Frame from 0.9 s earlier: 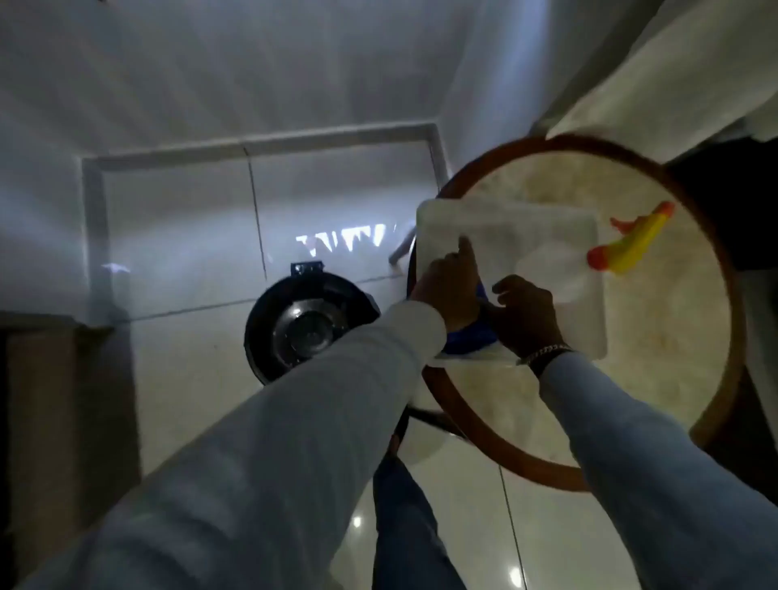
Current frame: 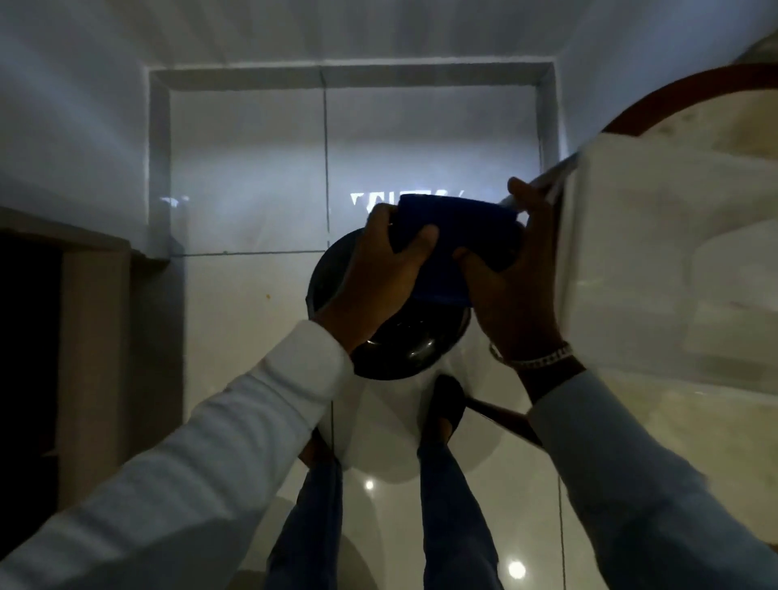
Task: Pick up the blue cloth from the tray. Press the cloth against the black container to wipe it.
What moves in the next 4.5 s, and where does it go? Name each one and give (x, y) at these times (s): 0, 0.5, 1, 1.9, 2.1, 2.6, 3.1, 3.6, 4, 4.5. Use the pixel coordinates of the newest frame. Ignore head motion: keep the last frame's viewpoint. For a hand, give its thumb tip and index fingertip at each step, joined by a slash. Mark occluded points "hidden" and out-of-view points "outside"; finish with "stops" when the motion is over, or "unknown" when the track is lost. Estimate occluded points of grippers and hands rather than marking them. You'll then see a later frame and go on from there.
blue cloth: (450, 243) (365, 282) (407, 317) (400, 319) (414, 284) (417, 300) (413, 290) (389, 318) (427, 283) (409, 323)
left hand: (430, 222)/(417, 208) (351, 349)/(327, 265) (348, 346)/(330, 265) (349, 346)/(331, 265) (349, 346)/(331, 264) (353, 349)/(350, 258) (354, 348)/(350, 259) (355, 344)/(349, 258) (362, 346)/(352, 258) (389, 321)/(381, 282)
right hand: (465, 249)/(515, 189) (365, 278)/(376, 254) (375, 334)/(387, 302) (370, 341)/(380, 304) (382, 271)/(412, 244) (388, 298)/(414, 269) (384, 295)/(399, 264) (354, 344)/(358, 309) (403, 283)/(429, 256) (414, 328)/(450, 306)

